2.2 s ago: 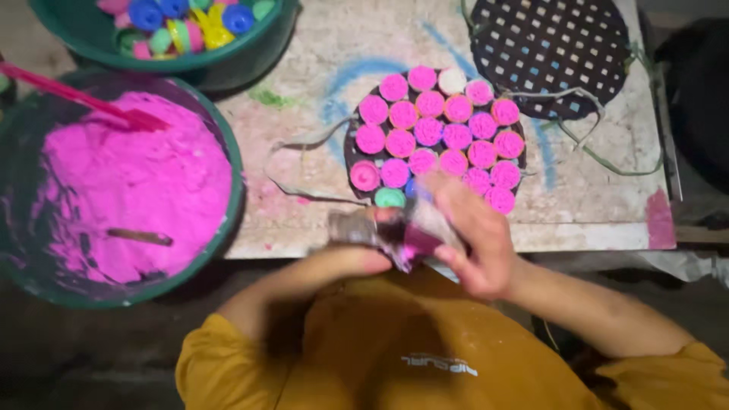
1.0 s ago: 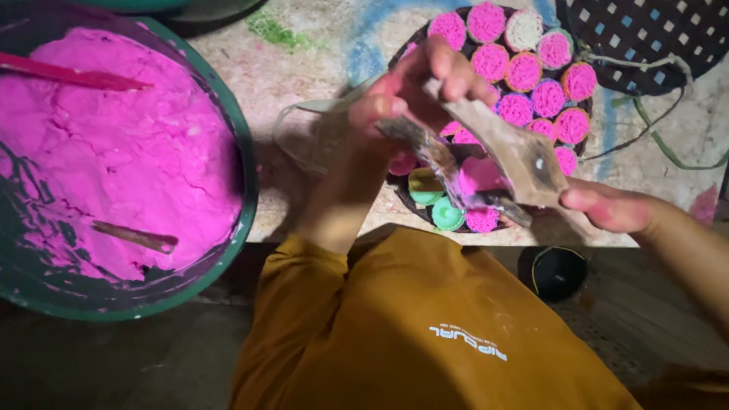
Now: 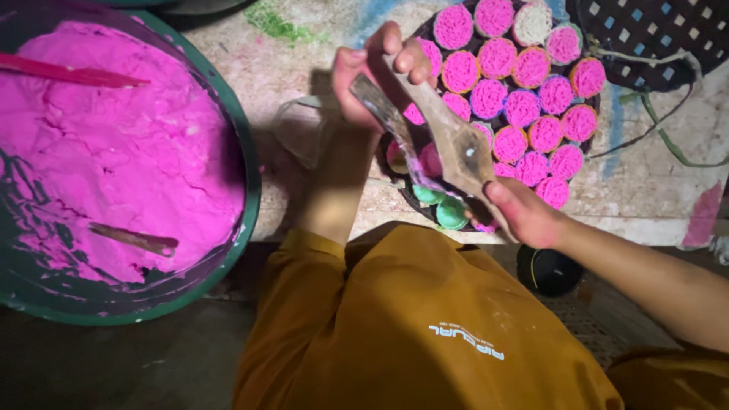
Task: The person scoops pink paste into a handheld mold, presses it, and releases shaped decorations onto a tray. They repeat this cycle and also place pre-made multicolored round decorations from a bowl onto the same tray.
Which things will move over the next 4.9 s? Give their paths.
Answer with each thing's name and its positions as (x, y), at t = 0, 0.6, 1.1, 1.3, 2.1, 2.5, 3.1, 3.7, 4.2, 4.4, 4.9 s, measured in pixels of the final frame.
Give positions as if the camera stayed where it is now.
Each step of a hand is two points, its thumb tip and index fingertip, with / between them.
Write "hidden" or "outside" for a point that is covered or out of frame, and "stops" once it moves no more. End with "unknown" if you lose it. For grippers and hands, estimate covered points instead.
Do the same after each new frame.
wooden hand press with brass nozzle: (447, 154) (457, 144) (466, 135) (460, 147) (535, 146) (541, 159) (505, 184) (479, 175) (484, 168) (485, 169) (498, 162)
left hand: (358, 52)/(388, 54) (370, 36)/(398, 40) (384, 18)/(426, 20) (389, 59)/(415, 83) (411, 193)/(420, 179) (400, 179)/(395, 179) (416, 90)/(449, 105) (401, 83)/(421, 99) (406, 74)/(426, 89) (411, 80)/(430, 94) (433, 66)/(452, 81)
right hand: (496, 184)/(470, 212) (499, 174)/(481, 203) (508, 169)/(483, 189) (509, 186)/(477, 192) (566, 206)/(517, 184) (572, 225)/(525, 198) (550, 193)/(530, 231) (513, 196)/(508, 204) (518, 189)/(511, 200) (521, 189)/(518, 217) (531, 182)/(528, 204)

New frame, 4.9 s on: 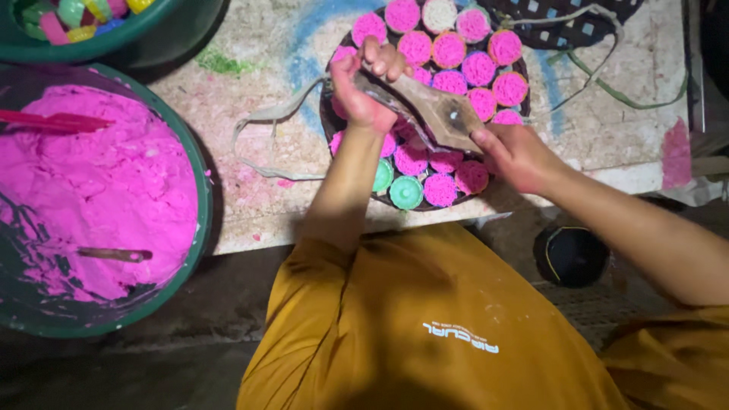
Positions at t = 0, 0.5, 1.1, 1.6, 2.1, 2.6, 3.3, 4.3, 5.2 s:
wooden hand press with brass nozzle: (439, 120) (451, 117) (402, 140) (388, 143) (392, 139) (395, 139) (413, 186) outside outside
wooden-handled spreading knife: (113, 254) (113, 254) (113, 254) (113, 254) (113, 254) (113, 254) (113, 254) (113, 254) (2, 231)
left hand: (350, 48)/(371, 56) (405, 149)/(392, 113) (292, 87)/(323, 93) (280, 99)/(311, 115) (281, 96)/(315, 112) (327, 128)/(362, 142) (393, 211)/(385, 169) outside outside
right hand: (478, 131)/(489, 157) (495, 139)/(478, 138) (445, 139)/(455, 169) (431, 146)/(445, 155) (430, 139)/(446, 150) (437, 151)/(443, 161) (450, 204)/(438, 181) outside outside

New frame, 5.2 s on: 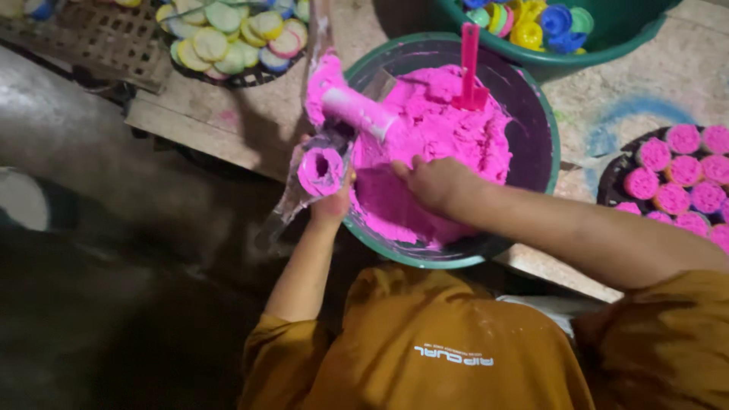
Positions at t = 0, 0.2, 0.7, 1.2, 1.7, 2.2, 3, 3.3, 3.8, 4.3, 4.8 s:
wooden hand press with brass nozzle: (325, 139) (325, 132) (330, 135) (328, 131) (323, 134) (325, 132) (324, 120) (385, 155) (424, 177) (379, 108) (384, 88)
wooden-handled spreading knife: (401, 169) (407, 160) (425, 136) (443, 111) (443, 111) (445, 145) (447, 201) (499, 212) (480, 226) (460, 211) (422, 202)
left hand: (348, 164)/(335, 146) (348, 163)/(327, 137) (352, 163)/(332, 137) (349, 161)/(322, 134) (345, 160)/(314, 130) (344, 160)/(313, 130) (345, 151)/(327, 125) (398, 174)/(375, 122) (435, 187)/(435, 162) (387, 139)/(375, 113) (402, 120)/(358, 57)
right hand: (419, 183)/(400, 162) (432, 132)/(430, 126) (413, 114)/(407, 95) (350, 145)/(335, 134) (361, 129)/(347, 115) (422, 119)/(423, 102) (450, 225)/(448, 207) (525, 223)/(505, 216) (480, 247)/(469, 218) (478, 225)/(463, 217) (451, 219)/(443, 190)

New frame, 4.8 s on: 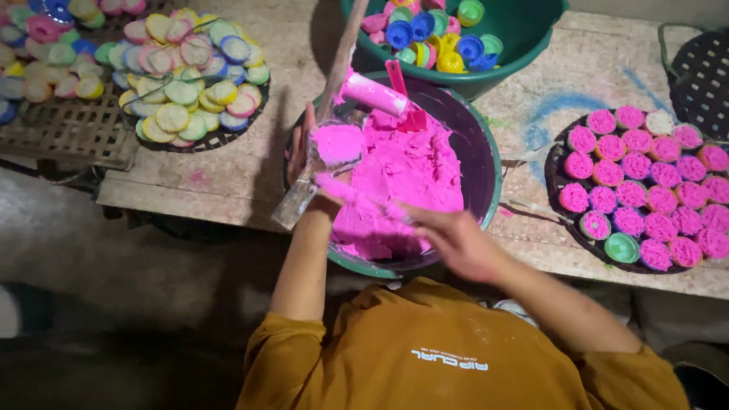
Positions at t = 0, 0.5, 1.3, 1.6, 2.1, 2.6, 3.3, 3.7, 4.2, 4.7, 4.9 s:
wooden hand press with brass nozzle: (338, 123) (340, 119) (366, 175) (380, 179) (349, 145) (337, 118) (446, 170) outside outside outside (719, 220)
wooden-handled spreading knife: (393, 212) (399, 205) (440, 196) (489, 202) (405, 210) (407, 216) (467, 214) (502, 213) stops
left hand: (360, 147)/(310, 102) (351, 139)/(305, 93) (373, 192)/(358, 153) (384, 194)/(374, 152) (358, 153)/(325, 119) (350, 152)/(313, 111) (434, 218)/(452, 200) (668, 289)/(670, 258) outside (716, 164)/outside (658, 150)/(672, 148)
right hand: (422, 222)/(409, 198) (432, 219)/(420, 197) (479, 220)/(461, 190) (420, 214)/(418, 198) (415, 221)/(406, 193) (426, 231)/(410, 205) (500, 181)/(499, 126) outside outside outside/(722, 278) outside/(711, 267)

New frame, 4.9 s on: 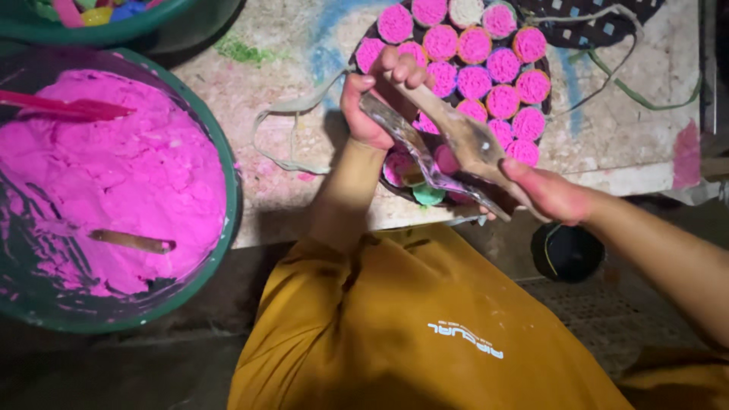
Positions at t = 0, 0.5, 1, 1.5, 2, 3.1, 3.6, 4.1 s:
wooden hand press with brass nozzle: (458, 154) (434, 146) (452, 140) (459, 149) (475, 157) (442, 160) (453, 157) (468, 152)
left hand: (365, 80)/(386, 72) (354, 67)/(371, 73) (363, 56)/(387, 57) (375, 129)/(385, 126) (401, 133)/(403, 94) (347, 91)/(372, 101) (361, 81)/(388, 91) (369, 80)/(398, 87)
right hand: (508, 163)/(478, 193) (477, 165)/(465, 201) (488, 158)/(475, 194) (506, 169)/(470, 186) (518, 184)/(486, 202) (477, 178)/(475, 187) (488, 169)/(492, 189) (497, 163)/(502, 182)

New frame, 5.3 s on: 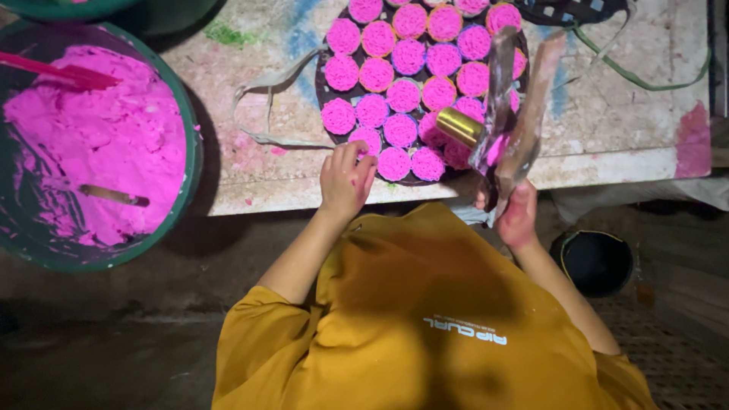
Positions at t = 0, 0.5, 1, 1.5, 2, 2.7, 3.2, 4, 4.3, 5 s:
wooden hand press with brass nozzle: (503, 142) (529, 152) (590, 114) (551, 122) stops
stack of multicolored plastic cups: hidden hidden hidden hidden hidden hidden (98, 17) (62, 120) (249, 214) (282, 180)
blue plastic cup: hidden hidden hidden hidden hidden hidden hidden outside (222, 176) (322, 27)
left hand: (376, 170)/(374, 162) (384, 170)/(380, 165) (324, 197)/(325, 169) (23, 236)/outside outside outside outside outside/(33, 155) (241, 168)/(269, 157) (267, 163)/(304, 155)
right hand: (529, 188)/(485, 184) (548, 200)/(507, 187) (576, 148)/(607, 156) (402, 89)/(433, 50) (49, 14)/outside (109, 41)/(92, 13) (72, 46)/(87, 35) (83, 139)/(34, 88) (230, 226)/(217, 191) (333, 26)/(337, 14)

